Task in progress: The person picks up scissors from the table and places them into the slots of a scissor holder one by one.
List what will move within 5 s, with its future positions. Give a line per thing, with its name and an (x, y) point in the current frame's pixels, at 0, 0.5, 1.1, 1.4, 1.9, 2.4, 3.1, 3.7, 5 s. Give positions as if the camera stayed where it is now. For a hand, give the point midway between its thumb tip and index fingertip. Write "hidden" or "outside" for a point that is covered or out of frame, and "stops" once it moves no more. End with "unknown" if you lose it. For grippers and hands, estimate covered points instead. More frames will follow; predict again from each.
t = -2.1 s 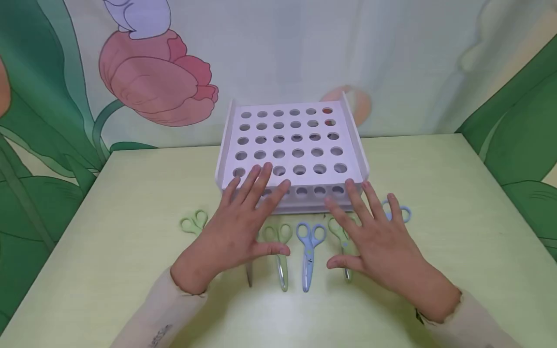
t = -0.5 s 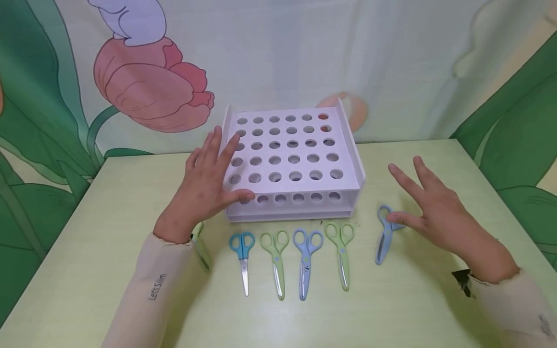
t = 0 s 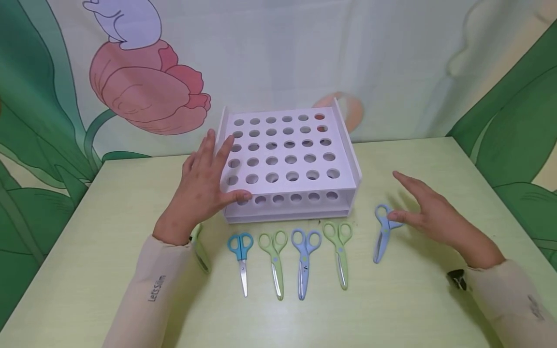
light blue scissors: (385, 230) (385, 230) (385, 230) (388, 230) (389, 231) (387, 232) (401, 210) (405, 201) (352, 151)
right hand: (383, 192) (392, 199) (389, 212) (388, 213) (385, 213) (386, 211) (400, 191) (409, 176) (370, 131)

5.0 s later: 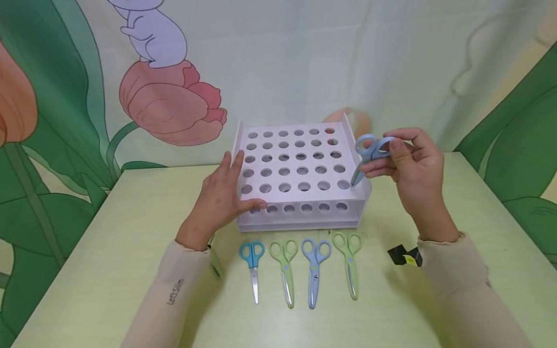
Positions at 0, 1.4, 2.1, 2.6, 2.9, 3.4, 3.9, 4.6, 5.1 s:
light blue scissors: (366, 158) (344, 179) stops
right hand: (380, 143) (349, 164) (347, 171) (346, 171) (349, 169) (361, 166) (363, 201) (352, 228) (349, 239)

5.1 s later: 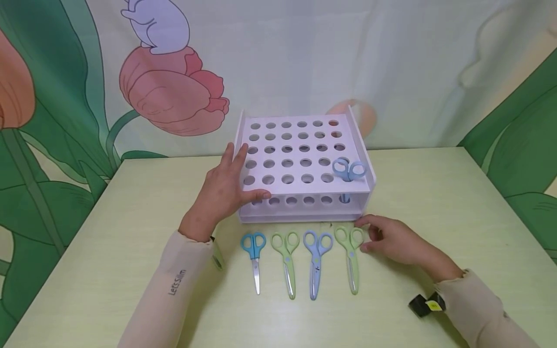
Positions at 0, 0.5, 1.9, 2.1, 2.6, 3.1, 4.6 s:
light green scissors: (352, 254) (353, 258) (365, 240) (366, 234) (371, 218) (365, 190) (312, 164)
right hand: (351, 233) (353, 238) (370, 217) (373, 210) (379, 195) (378, 174) (321, 155)

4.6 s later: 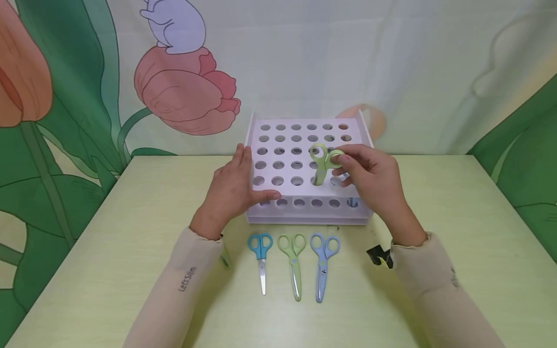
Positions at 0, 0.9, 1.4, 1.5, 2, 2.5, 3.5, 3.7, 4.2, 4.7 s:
light green scissors: (323, 166) (317, 179) stops
right hand: (332, 157) (321, 174) (323, 172) (324, 170) (328, 174) (333, 202) (324, 232) (324, 236) (327, 245) (332, 246)

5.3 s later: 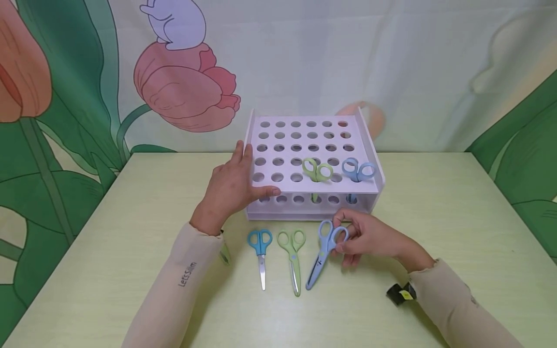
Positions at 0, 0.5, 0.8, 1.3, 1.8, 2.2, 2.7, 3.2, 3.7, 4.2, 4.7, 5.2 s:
light blue scissors with black mark: (325, 251) (327, 246) (332, 246) (334, 247) (336, 238) (327, 216) (319, 198) (308, 169) (285, 158) (278, 168) (276, 174) (277, 176)
right hand: (333, 235) (332, 225) (330, 220) (330, 218) (336, 211) (334, 194) (328, 178) (320, 151) (296, 145) (283, 155) (279, 161) (279, 167)

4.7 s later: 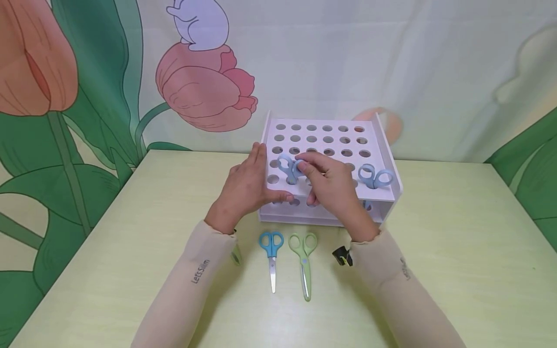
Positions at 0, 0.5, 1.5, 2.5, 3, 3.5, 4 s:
right hand: (295, 163) (294, 169) (294, 168) (319, 184) (314, 212) (307, 233) (307, 237)

